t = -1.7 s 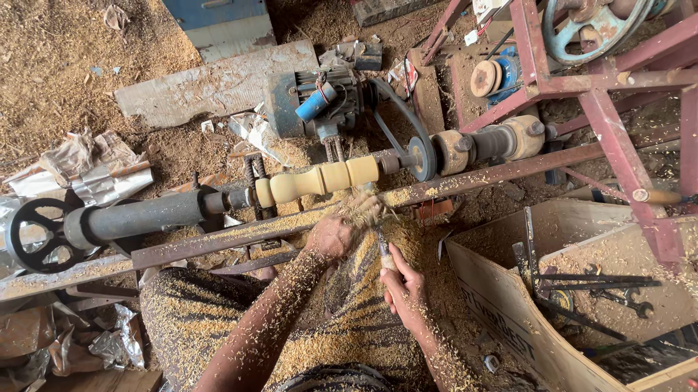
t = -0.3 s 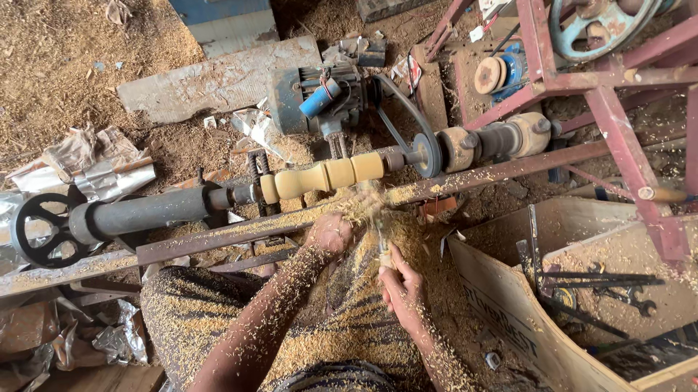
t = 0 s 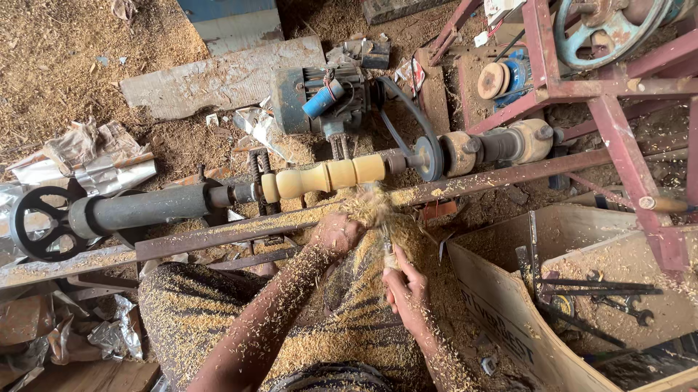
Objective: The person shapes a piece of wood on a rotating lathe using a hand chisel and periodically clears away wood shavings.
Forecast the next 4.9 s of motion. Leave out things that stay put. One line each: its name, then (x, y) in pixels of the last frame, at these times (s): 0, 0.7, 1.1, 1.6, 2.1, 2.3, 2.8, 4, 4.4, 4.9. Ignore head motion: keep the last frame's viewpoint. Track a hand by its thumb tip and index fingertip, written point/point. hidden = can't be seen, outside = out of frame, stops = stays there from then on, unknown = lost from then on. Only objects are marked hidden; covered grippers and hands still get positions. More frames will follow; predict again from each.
wood-handled flat chisel: (388, 247) (402, 248) (355, 261) (357, 257) (359, 255) (361, 255) (369, 255) (381, 253) (380, 253) (375, 252)
left hand: (362, 235)/(358, 238) (370, 233)/(369, 232) (331, 239)/(333, 237) (328, 232)/(330, 228) (329, 231)/(325, 232) (332, 232)/(327, 234) (337, 234)/(333, 237) (346, 233)/(343, 235) (344, 233)/(344, 233) (337, 232)/(337, 233)
right hand: (387, 274)/(397, 243) (400, 272)/(407, 243) (352, 289)/(363, 258) (350, 287)/(362, 255) (354, 285)/(365, 254) (354, 283)/(366, 252) (364, 283)/(376, 252) (380, 280)/(388, 250) (378, 280)/(387, 250) (373, 280)/(382, 250)

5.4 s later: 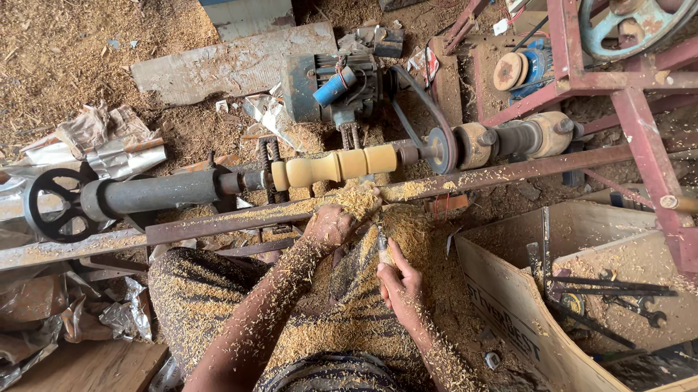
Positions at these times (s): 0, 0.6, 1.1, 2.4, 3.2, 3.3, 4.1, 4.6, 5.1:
wood-handled flat chisel: (382, 241) (377, 244) (371, 244) (367, 244) (378, 240) (379, 240) (387, 237) (393, 235) (397, 235)
left hand: (345, 227)/(348, 219) (340, 228)/(346, 220) (334, 231)/(341, 221) (328, 212)/(334, 211) (325, 201)/(339, 203) (325, 202)/(339, 203) (327, 205)/(339, 208) (334, 207)/(340, 212) (344, 204)/(349, 208)
right hand: (382, 269)/(391, 238) (374, 270)/(384, 241) (369, 273)/(380, 243) (365, 271)/(375, 241) (378, 269)/(387, 237) (379, 268)/(389, 237) (388, 265)/(397, 234) (392, 262)/(402, 233) (398, 261)/(407, 233)

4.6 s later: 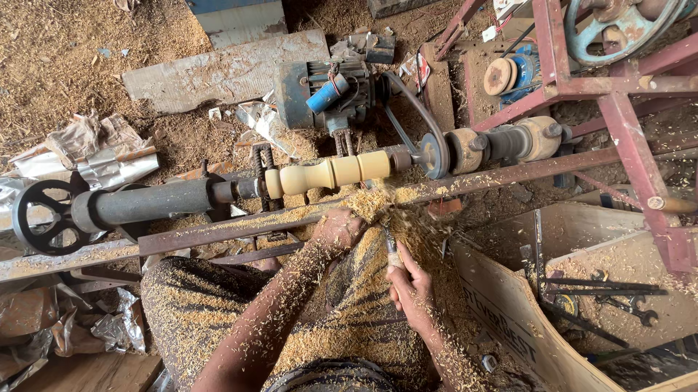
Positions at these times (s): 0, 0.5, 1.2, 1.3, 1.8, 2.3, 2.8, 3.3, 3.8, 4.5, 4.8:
wood-handled flat chisel: (392, 244) (396, 243) (400, 241) (402, 241) (463, 270) (459, 319) (439, 313) (429, 299) (406, 234) (407, 222) (410, 222)
left hand: (332, 216)/(339, 221) (342, 212)/(348, 216) (362, 222)/(364, 220) (366, 220)/(368, 219) (346, 261)/(350, 256) (325, 252)/(327, 249) (355, 156)/(358, 135) (366, 172)/(362, 140) (353, 189)/(356, 186) (387, 214)/(391, 180) (388, 215)/(392, 180)
right hand: (391, 271)/(401, 241) (397, 269)/(406, 241) (402, 267)/(410, 238) (403, 267)/(411, 238) (457, 298)/(469, 275) (450, 307)/(463, 293) (432, 328)/(445, 318) (427, 327)/(436, 309) (406, 265)/(416, 240) (411, 245)/(417, 220) (412, 245)/(419, 220)

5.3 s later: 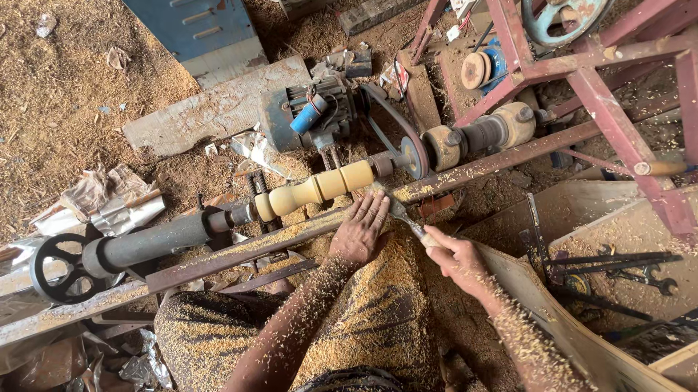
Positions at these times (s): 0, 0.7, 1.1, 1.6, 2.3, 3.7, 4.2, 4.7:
wood-handled flat chisel: (418, 230) (431, 215) (430, 211) (432, 204) (423, 199) (419, 192) (427, 191) (426, 209)
left hand: (391, 233)/(386, 198) (407, 234)/(388, 196) (395, 228)/(390, 194) (388, 225)/(389, 192) (397, 225)/(386, 191) (403, 226)/(384, 187) (386, 215)/(388, 183) (396, 221)/(387, 188)
right hand: (430, 252)/(429, 226) (450, 231)/(438, 208) (445, 228)/(438, 203) (440, 214)/(449, 212) (434, 210)/(438, 206) (430, 204)/(442, 206) (443, 204)/(437, 201) (432, 220)/(441, 224)

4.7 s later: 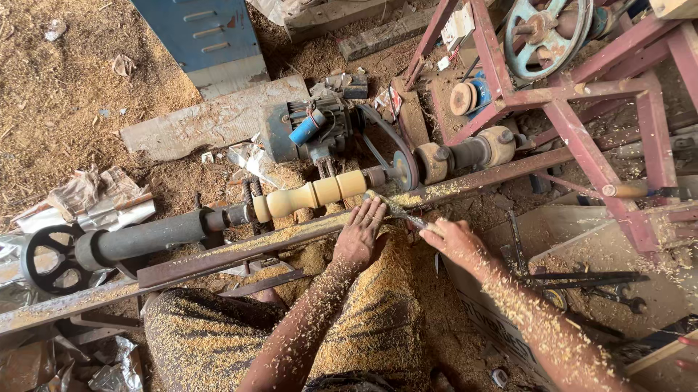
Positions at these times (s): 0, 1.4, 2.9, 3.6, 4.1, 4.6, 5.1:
wood-handled flat chisel: (418, 223) (368, 257) (345, 261) (361, 258) (380, 252) (392, 241) (389, 237)
left hand: (389, 234)/(382, 202) (353, 244)/(355, 216) (330, 251)/(335, 221) (344, 246)/(340, 218) (358, 243)/(350, 221) (347, 252)/(353, 220) (353, 249)/(352, 218)
right hand: (423, 234)/(432, 239) (366, 285)/(378, 258) (340, 287)/(353, 261) (365, 283)/(371, 256) (391, 273)/(389, 248) (407, 254)/(399, 234) (407, 252)/(399, 232)

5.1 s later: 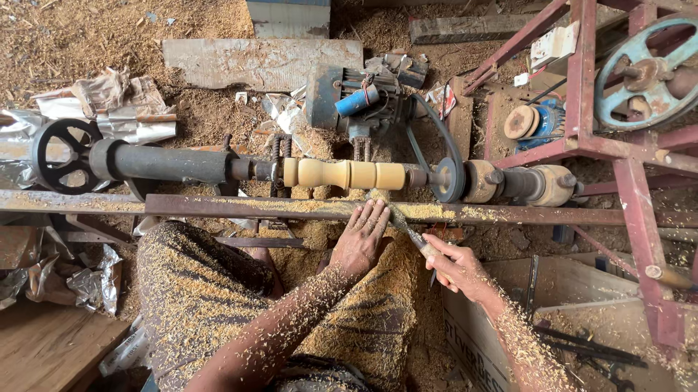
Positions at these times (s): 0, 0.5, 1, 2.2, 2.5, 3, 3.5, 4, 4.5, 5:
wood-handled flat chisel: (417, 238) (363, 260) (345, 254) (324, 243) (319, 244) (321, 242) (390, 267) (437, 323) (437, 327) (383, 288)
left hand: (374, 238)/(384, 207) (344, 241)/(360, 212) (337, 239)/(351, 208) (318, 225)/(341, 208) (314, 229)/(333, 213) (322, 229)/(340, 210) (313, 243)/(327, 232) (325, 285)/(325, 283) (339, 279)/(333, 283) (355, 269)/(367, 241)
right hand: (431, 259)/(427, 236) (357, 284)/(371, 255) (333, 276)/(355, 251) (299, 260)/(333, 246) (294, 260)/(330, 246) (296, 259)/(332, 246) (368, 290)/(396, 269) (423, 339)/(421, 335) (422, 343)/(422, 338) (377, 317)/(384, 294)

